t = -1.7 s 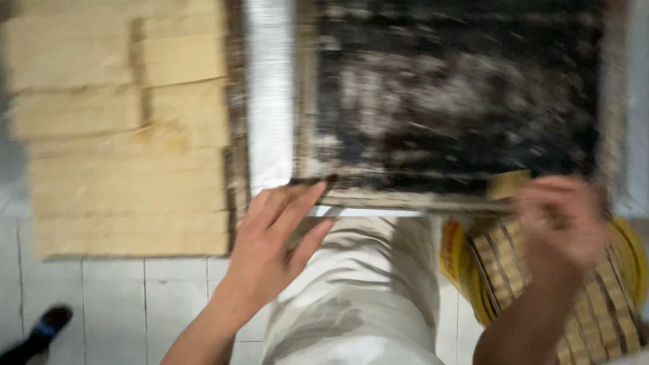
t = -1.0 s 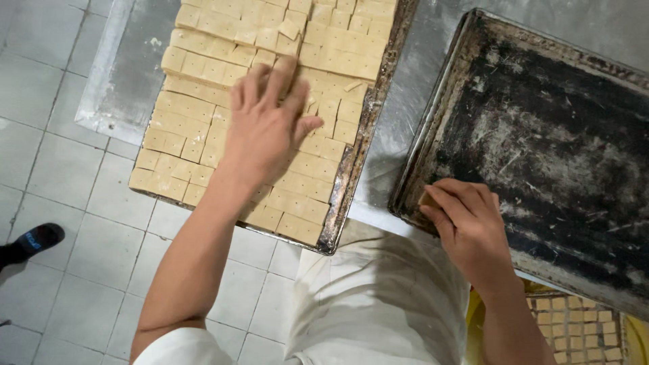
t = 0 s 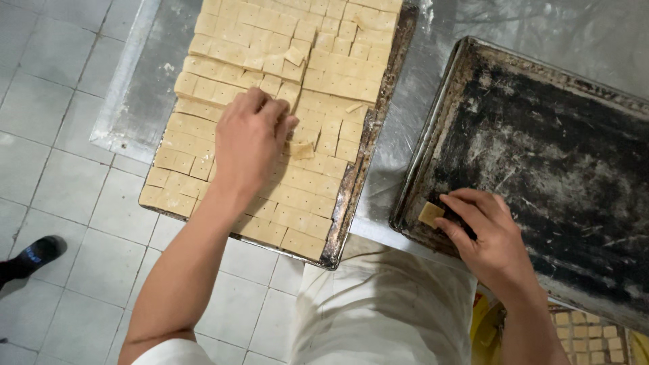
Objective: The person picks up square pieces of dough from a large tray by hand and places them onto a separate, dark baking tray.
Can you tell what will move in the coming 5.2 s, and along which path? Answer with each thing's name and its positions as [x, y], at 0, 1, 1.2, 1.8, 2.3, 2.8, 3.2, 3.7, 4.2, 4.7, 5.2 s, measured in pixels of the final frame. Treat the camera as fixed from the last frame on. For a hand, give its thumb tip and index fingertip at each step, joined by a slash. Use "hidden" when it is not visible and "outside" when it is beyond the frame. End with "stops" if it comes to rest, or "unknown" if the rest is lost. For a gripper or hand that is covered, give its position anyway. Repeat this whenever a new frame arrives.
single dough square: [431, 214] [442, 203] stops
strip of dough squares: [340, 87] [352, 61] [348, 61] [433, 111] [509, 181] [502, 180] [511, 179] [515, 179] [517, 184] [527, 183] [518, 176]
left hand: [296, 121]/[287, 112] [332, 48]/[338, 47] [328, 49]/[335, 48] [404, 110]/[404, 106] [467, 172]/[474, 159] [464, 172]/[474, 160] [477, 170]/[486, 163] [481, 169]/[485, 166] [486, 174]/[497, 171] [494, 177]/[496, 174] [491, 187]/[495, 185]
right hand: [441, 223]/[444, 199] [355, 66]/[366, 65] [352, 65]/[364, 64] [448, 116]/[458, 116] [513, 189]/[519, 172] [517, 185]/[525, 183] [516, 185]/[522, 185] [521, 187]/[530, 187] [516, 186]/[527, 183] [514, 184]/[516, 176] [511, 189]/[511, 170]

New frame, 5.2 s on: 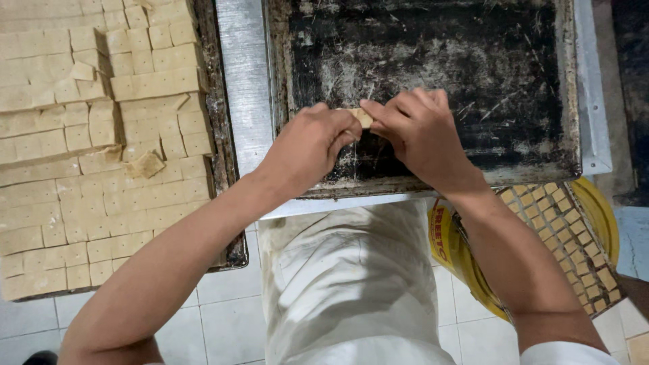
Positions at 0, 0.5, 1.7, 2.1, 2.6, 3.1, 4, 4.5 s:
strip of dough squares: [360, 118] [346, 124] [346, 124] [356, 125] [352, 121] [352, 121] [457, 134] [465, 166]
left hand: [351, 137]/[354, 132] [322, 191]/[323, 167] [343, 194]/[340, 170] [338, 130]/[336, 117] [374, 180]/[365, 152] [369, 175]/[366, 150] [439, 148]/[434, 134] [456, 180]/[448, 158]
right hand: [380, 125]/[369, 107] [364, 202]/[367, 164] [378, 195]/[377, 168] [364, 134]/[365, 111] [408, 154]/[413, 148] [407, 188]/[406, 160] [471, 144]/[470, 124] [488, 177]/[487, 156]

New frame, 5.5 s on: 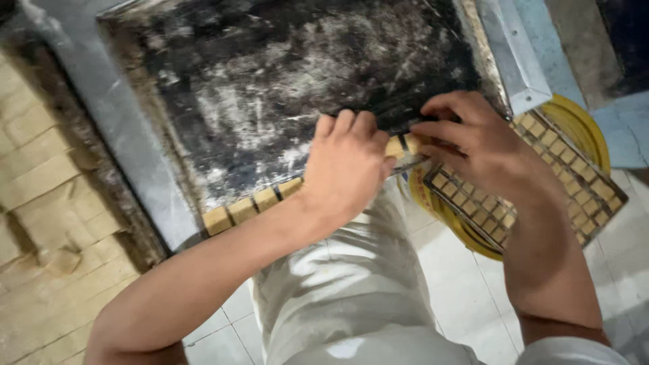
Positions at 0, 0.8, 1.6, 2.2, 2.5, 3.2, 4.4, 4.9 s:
strip of dough squares: [41, 180] [41, 180] [13, 175] [241, 128] [229, 124] [232, 123] [233, 114] [233, 114]
short two-square dough piece: hidden hidden hidden hidden hidden hidden [392, 61] [358, 76]
left hand: [392, 166]/[381, 153] [10, 186]/[15, 160] outside [218, 135]/[216, 126] [199, 140]/[195, 127] [207, 137]/[205, 125] [385, 70]/[387, 63] [449, 122]/[444, 103]
right hand: [425, 154]/[419, 128] [273, 144]/[260, 117] [20, 170]/[18, 171] [234, 127]/[232, 107] [246, 124]/[237, 101] [241, 128]/[232, 105] [449, 98]/[454, 92] [474, 122]/[475, 102]

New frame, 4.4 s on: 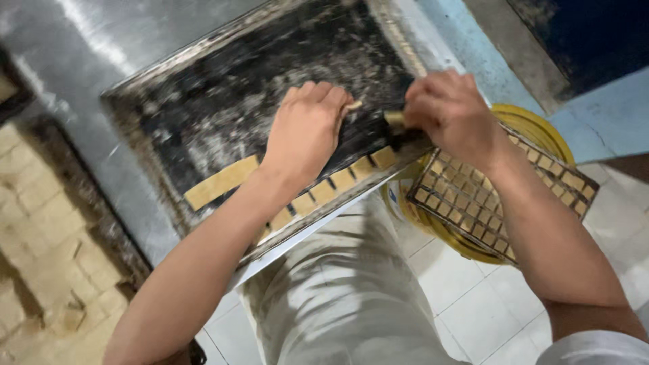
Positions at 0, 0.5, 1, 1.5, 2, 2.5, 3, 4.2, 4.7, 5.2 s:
strip of dough squares: [221, 182] [221, 182] [221, 182] [221, 182] [232, 177] [216, 195] [220, 206] [243, 194] hidden hidden
short two-square dough piece: [351, 105] [325, 122] [320, 120] [363, 118] [329, 112] [329, 112] [329, 112] [329, 112] [274, 166] [268, 171]
left hand: [347, 116]/[346, 110] [411, 144]/[402, 130] [422, 143]/[417, 123] [407, 147]/[403, 123] [225, 158]/[214, 139] [182, 220]/[178, 218] [182, 231]/[180, 219] [220, 215]/[204, 190] [261, 191]/[245, 174] [260, 189]/[248, 172]
right hand: [404, 126]/[407, 120] [431, 139]/[427, 123] [437, 248]/[434, 224] [415, 277]/[407, 259] [323, 301]/[318, 288] [205, 212]/[188, 192] [216, 212]/[204, 197] [261, 172]/[239, 142] [280, 172]/[266, 158] [271, 178]/[257, 157]

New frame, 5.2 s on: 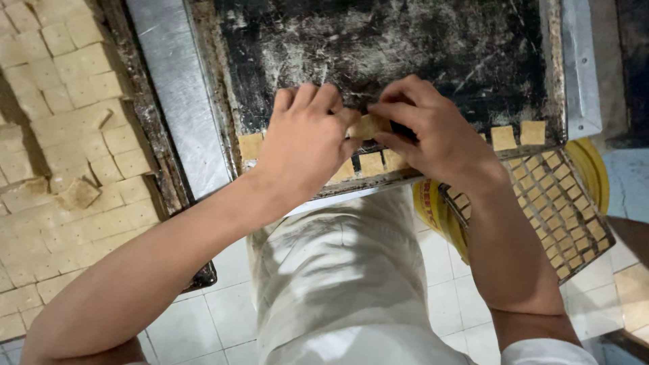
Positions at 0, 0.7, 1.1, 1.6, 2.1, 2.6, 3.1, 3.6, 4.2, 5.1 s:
short two-square dough piece: [367, 127] [351, 144] stops
crumpled dough scrap: [78, 194] [63, 197] [53, 199] outside stops
small dough square: hidden hidden hidden hidden hidden [248, 97] [407, 119] [424, 100] [386, 110] [381, 210]
left hand: [357, 146]/[351, 120] [148, 130]/[121, 88] [51, 208]/[47, 194] outside outside [240, 62]/[249, 54] [394, 133]/[415, 45] [391, 158]/[407, 41] [177, 299]/[92, 228] [131, 304]/[32, 301]
right hand: [375, 140]/[371, 108] [368, 120]/[358, 79] [290, 151]/[272, 113] [283, 158]/[261, 126] [313, 146]/[298, 114] [327, 125]/[326, 73] [405, 108]/[398, 100] [434, 77]/[434, 66] [390, 103]/[389, 87] [390, 144]/[392, 118]

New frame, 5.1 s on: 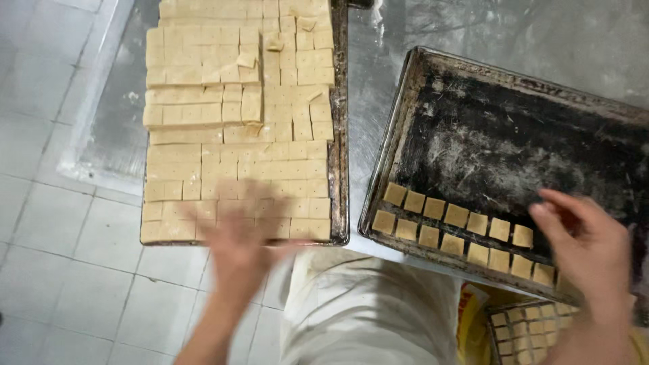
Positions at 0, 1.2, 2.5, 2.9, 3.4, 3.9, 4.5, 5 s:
large tray of cut dough: [243, 112] [234, 121] [204, 175] [233, 191] [210, 185] stops
short strip of dough: hidden hidden [231, 137] [231, 137] [231, 137] [230, 172] [359, 154] [479, 183]
short strip of dough: hidden hidden [237, 176] [237, 176] [237, 176] [231, 204] [296, 171] [441, 168]
left hand: [298, 235]/[268, 192] [131, 238]/[140, 224] [68, 138]/[82, 174] [98, 118]/[88, 149] [285, 205]/[256, 185] [270, 202]/[260, 190] [303, 168]/[299, 165] [425, 164]/[420, 157]
right hand: [532, 211]/[538, 195] [355, 56]/[356, 22] [334, 280]/[337, 269] [330, 329]/[325, 309] [289, 174]/[277, 159] [275, 172]/[273, 168] [377, 139]/[376, 137] [456, 184]/[458, 177]

